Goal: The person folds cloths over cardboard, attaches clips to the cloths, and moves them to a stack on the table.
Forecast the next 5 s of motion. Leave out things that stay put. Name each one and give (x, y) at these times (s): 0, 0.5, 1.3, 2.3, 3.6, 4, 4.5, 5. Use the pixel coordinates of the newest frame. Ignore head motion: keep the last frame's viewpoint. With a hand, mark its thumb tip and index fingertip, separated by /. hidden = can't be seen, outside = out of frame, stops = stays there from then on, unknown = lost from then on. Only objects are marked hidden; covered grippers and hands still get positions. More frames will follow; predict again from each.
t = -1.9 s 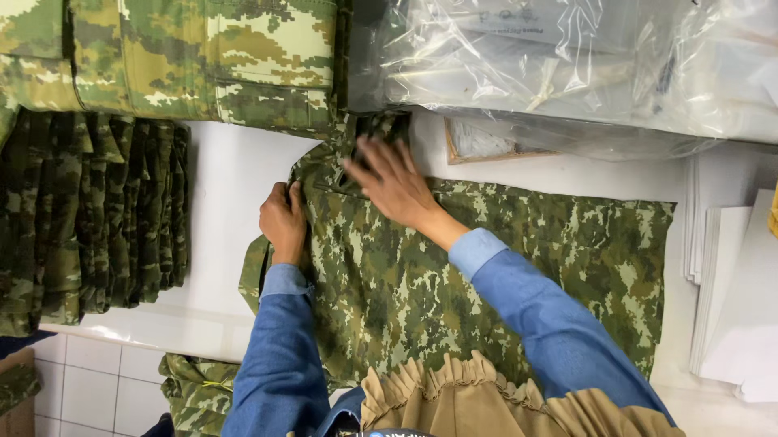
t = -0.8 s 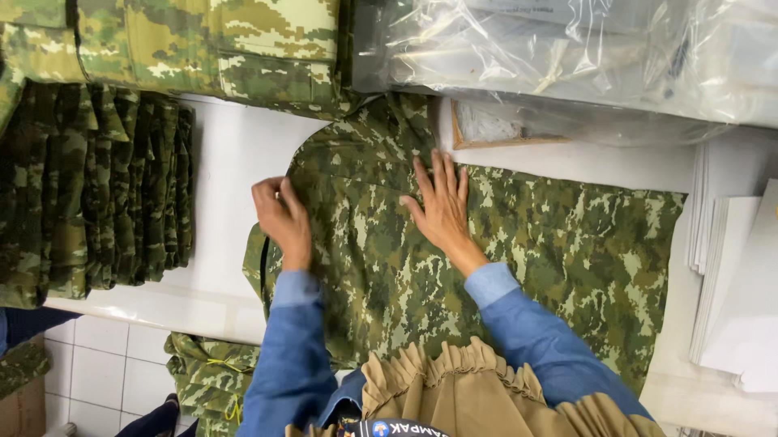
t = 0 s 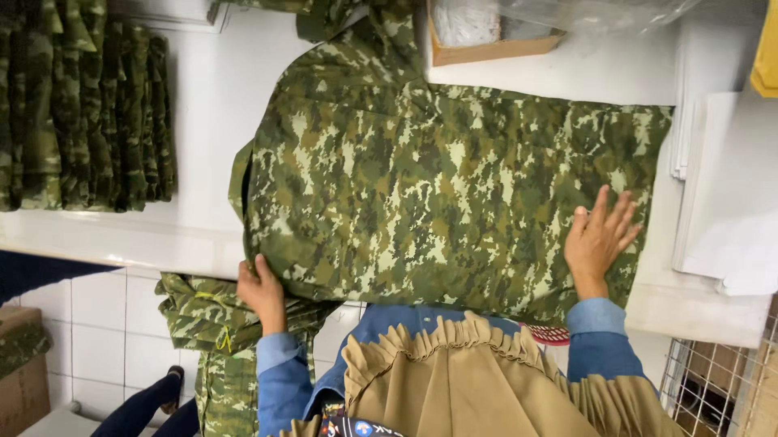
camouflage shirt: (438, 194) (428, 200) (433, 187) (433, 187) (433, 187) (433, 187) (433, 187) (464, 171)
white cardboard insert: (732, 194) (732, 194) (732, 194) (732, 194) (504, 219) (397, 187) (374, 170) (348, 185)
left hand: (258, 262)/(264, 269) (441, 130)/(449, 106) (398, 113)/(387, 79) (376, 186)/(366, 156) (422, 202)/(423, 186) (336, 239)/(330, 234) (210, 189)/(212, 183) (253, 166)/(252, 161)
right hand: (583, 214)/(607, 192) (644, 127)/(670, 126) (668, 157)/(680, 161) (735, 175)/outside (617, 294)/(605, 311) (461, 216)/(472, 197) (435, 167)/(441, 162) (403, 197)/(423, 186)

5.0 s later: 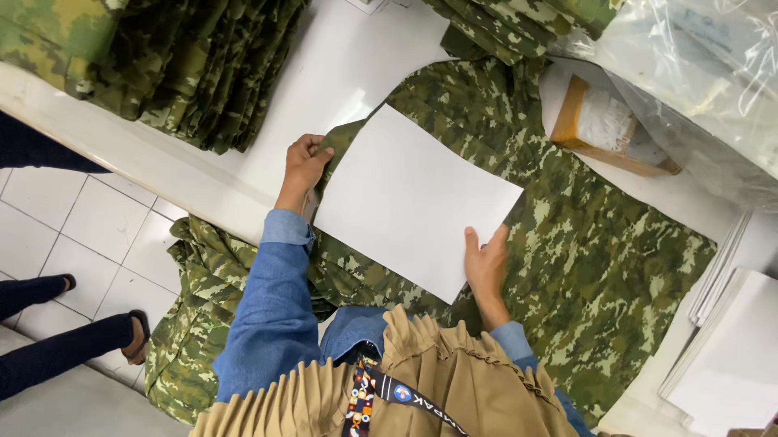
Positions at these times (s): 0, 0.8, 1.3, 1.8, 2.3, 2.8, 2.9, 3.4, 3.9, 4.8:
camouflage shirt: (529, 231) (541, 232) (541, 232) (541, 232) (525, 228) (522, 254) (506, 251) (494, 255) (495, 261) (496, 268)
white cardboard insert: (416, 203) (348, 180) stops
left hand: (336, 153)/(334, 146) (410, 202)/(405, 166) (416, 207)/(402, 167) (417, 207)/(405, 167) (415, 206)/(404, 168) (410, 204)/(402, 170) (407, 200)/(403, 170) (389, 187)/(374, 196) (385, 187)/(373, 180) (477, 226)/(481, 221)
right hand: (471, 236)/(491, 233) (477, 260)/(484, 252) (475, 261)/(477, 253) (508, 245)/(508, 232) (495, 173)/(493, 145) (441, 223)/(478, 192) (425, 210)/(453, 184) (406, 268)/(406, 265) (398, 263)/(407, 229) (667, 330)/(668, 332)

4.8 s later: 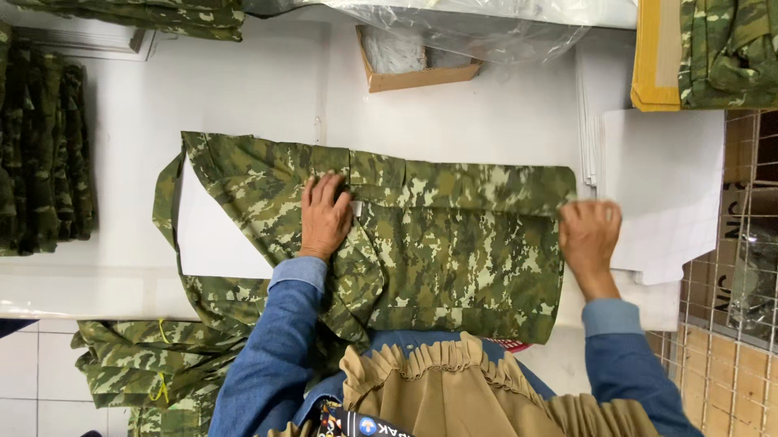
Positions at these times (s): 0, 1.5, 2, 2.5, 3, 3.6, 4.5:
camouflage shirt: (383, 237) (381, 244) (364, 251) (381, 246) (382, 246) (384, 211) (384, 211)
left hand: (349, 208)/(349, 201) (315, 259)/(303, 221) (314, 258)/(303, 221) (323, 285)/(308, 226) (308, 287)/(306, 264) (289, 246)/(277, 262) (296, 234)/(287, 253)
right hand: (565, 219)/(566, 221) (351, 302)/(371, 286) (366, 313)/(363, 308) (425, 340)/(427, 340) (460, 224)/(489, 209) (438, 202)/(457, 175) (242, 146)/(200, 120)

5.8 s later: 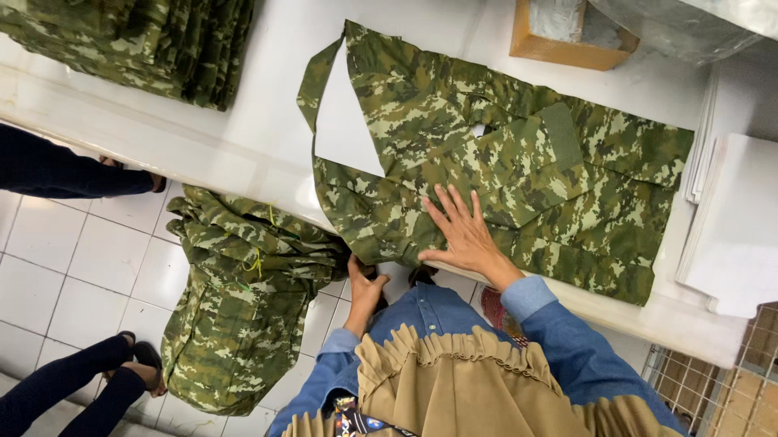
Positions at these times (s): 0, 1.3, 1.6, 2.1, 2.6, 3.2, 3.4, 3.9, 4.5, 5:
camouflage shirt: (492, 170) (504, 153) (499, 155) (498, 158) (526, 143) (490, 160) (483, 158) (488, 162) (489, 152) (472, 151)
left hand: (388, 281)/(355, 256) (361, 148)/(349, 132) (345, 129)/(337, 127) (418, 209)/(433, 178) (506, 173)/(512, 142) (445, 171)/(446, 172) (441, 164)/(448, 161) (444, 168)/(448, 168) (445, 155)/(450, 124) (443, 162)/(443, 124)
right hand: (417, 262)/(421, 206) (457, 166)/(459, 152) (492, 168)/(505, 171) (497, 160)/(470, 161) (479, 152)/(479, 164) (636, 232)/(641, 232) (629, 203)/(638, 221) (629, 214)/(642, 241) (513, 221)/(537, 190) (454, 103)/(459, 54)

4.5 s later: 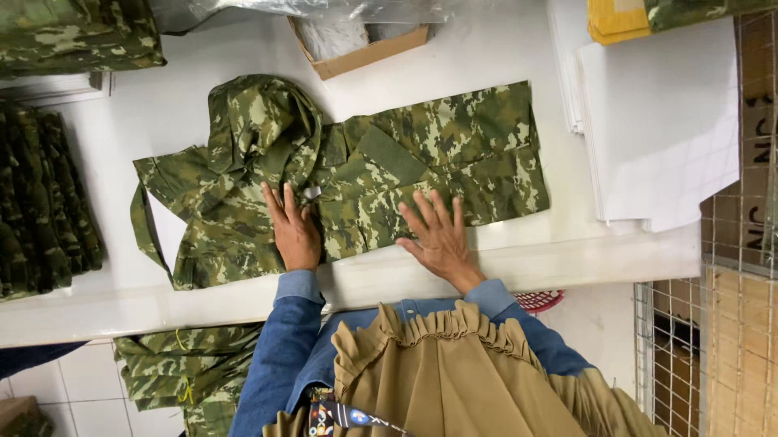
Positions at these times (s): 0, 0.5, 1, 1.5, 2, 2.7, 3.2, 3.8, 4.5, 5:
camouflage shirt: (346, 188) (326, 199) (321, 185) (309, 182) (337, 182) (352, 201) (329, 189) (275, 182) (262, 215) (263, 217)
small clear plastic clip: hidden hidden hidden hidden hidden hidden hidden (150, 239) (118, 242) (118, 242)
left hand: (307, 210)/(288, 188) (312, 217)/(282, 192) (203, 241)/(208, 245) (200, 240)/(201, 243) (211, 229)/(216, 229) (207, 237)/(203, 238) stops
right hand: (397, 245)/(401, 209) (280, 168)/(240, 138) (219, 229)/(223, 215) (195, 226)/(207, 222) (204, 221)/(212, 220) (460, 28)/(470, 30) (331, 115)/(334, 113) (211, 224)/(221, 226) (179, 223)/(191, 218) (190, 215)/(187, 227)

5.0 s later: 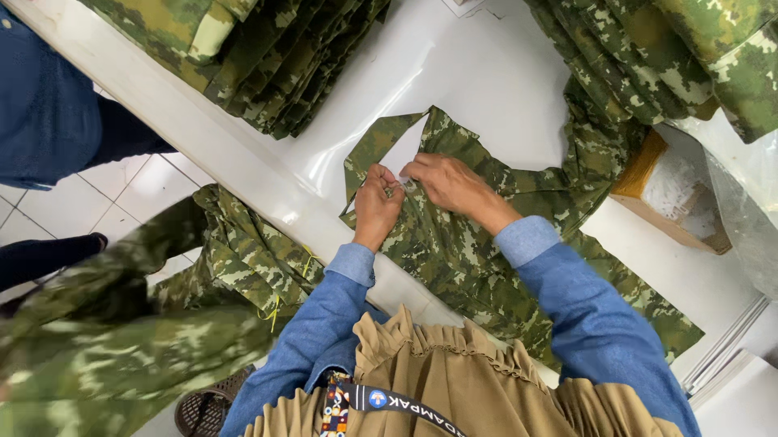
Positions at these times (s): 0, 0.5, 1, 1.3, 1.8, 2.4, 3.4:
camouflage shirt: (480, 249) (511, 263) (499, 242) (518, 262) (519, 254) (517, 250) (491, 232)
small clear plastic clip: (402, 181) (411, 189) (421, 197) (426, 203) stops
left hand: (400, 196)/(393, 188) (426, 235)/(437, 222) (447, 256)/(436, 211) (460, 305)/(453, 282) (442, 238)/(436, 230) (446, 228)/(456, 216) (545, 304)/(560, 270)
right hand: (424, 182)/(409, 187) (531, 200)/(531, 179) (570, 127)/(596, 136) (581, 148)/(579, 141) (647, 400)/(604, 359) (639, 336)/(629, 332) (579, 324)/(611, 321)

